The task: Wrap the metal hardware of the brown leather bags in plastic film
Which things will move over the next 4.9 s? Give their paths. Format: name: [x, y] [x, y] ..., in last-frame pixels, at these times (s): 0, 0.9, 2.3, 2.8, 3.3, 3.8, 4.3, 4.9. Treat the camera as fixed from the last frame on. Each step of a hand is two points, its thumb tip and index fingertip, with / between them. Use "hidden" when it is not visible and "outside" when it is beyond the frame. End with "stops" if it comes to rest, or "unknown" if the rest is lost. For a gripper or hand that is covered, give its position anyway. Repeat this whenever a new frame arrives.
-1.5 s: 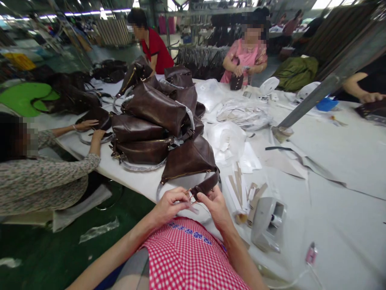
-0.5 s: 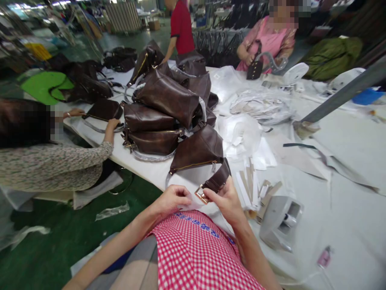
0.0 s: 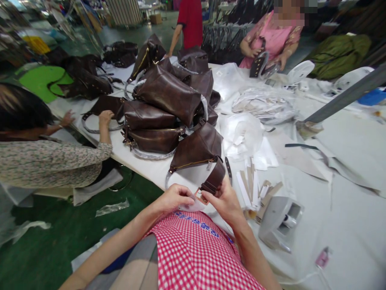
clear plastic sleeve: [192, 201] [193, 203] [198, 200] [197, 200] [198, 199] [201, 197] stops
left hand: [193, 204]/[194, 203] [197, 199]/[200, 199] [201, 195]/[202, 194] [200, 195]/[203, 194] [202, 197]/[202, 192] [203, 191]/[202, 186] [203, 192]/[201, 183] [201, 189]/[199, 188]
right hand: [202, 191]/[210, 176] [203, 191]/[212, 175] [214, 182]/[213, 189] [211, 183]/[212, 189] [209, 182]/[211, 188] [210, 183]/[209, 184] stops

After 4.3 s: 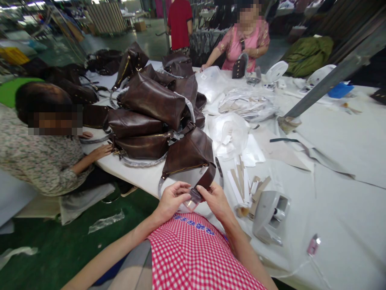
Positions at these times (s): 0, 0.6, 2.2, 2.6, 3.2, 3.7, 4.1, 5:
brown leather bag with buckle strap: [190, 153] [190, 153] [180, 153] [165, 150] [187, 155] [191, 153] [192, 153] [195, 154]
left hand: [192, 197]/[190, 188] [190, 194]/[189, 193] outside/[50, 51] [30, 97]/[96, 104] [191, 210]/[191, 207] [192, 207]/[193, 206] [193, 206]/[192, 206] [193, 194]/[195, 198]

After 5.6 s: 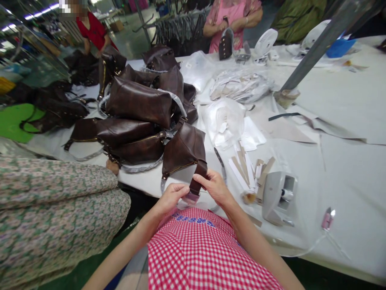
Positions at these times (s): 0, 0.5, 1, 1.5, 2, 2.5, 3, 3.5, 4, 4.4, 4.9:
brown leather bag with buckle strap: [186, 149] [185, 148] [183, 150] [180, 152] [177, 153] [177, 154] [176, 154] [178, 152] [181, 154] stops
clear plastic sleeve: [191, 197] [190, 194] [190, 191] [188, 189] [182, 189] [183, 193] [182, 194] [184, 194] [190, 197] [194, 196] [196, 194]
left hand: [192, 189]/[194, 196] [192, 181]/[193, 187] [193, 178]/[194, 184] [191, 179]/[193, 185] [187, 182]/[188, 174] [186, 186]/[187, 183] [186, 190]/[185, 186] [187, 182]/[186, 189] [195, 178]/[196, 178] [197, 175]/[195, 180] [199, 173]/[194, 178]
right hand: [194, 175]/[197, 180] [192, 175]/[196, 181] [194, 168]/[190, 170] [199, 162]/[192, 170] [190, 167]/[186, 169] [190, 168]/[188, 176] [188, 171]/[189, 176] [187, 171]/[191, 176] [196, 176]/[198, 180] [200, 186]/[205, 192] [207, 190]/[203, 193]

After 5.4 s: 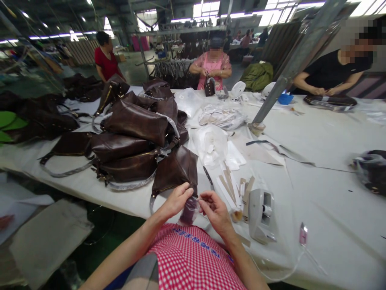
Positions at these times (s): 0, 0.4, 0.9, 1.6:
clear plastic sleeve: [189, 210] [187, 209] [188, 206] [178, 202]
left hand: [192, 189]/[189, 194] [191, 189]/[188, 195] [193, 189]/[185, 194] [181, 195]/[176, 193]
right hand: [200, 201]/[200, 198] [200, 198]/[197, 198] [200, 194]/[198, 195] [187, 184]/[192, 181]

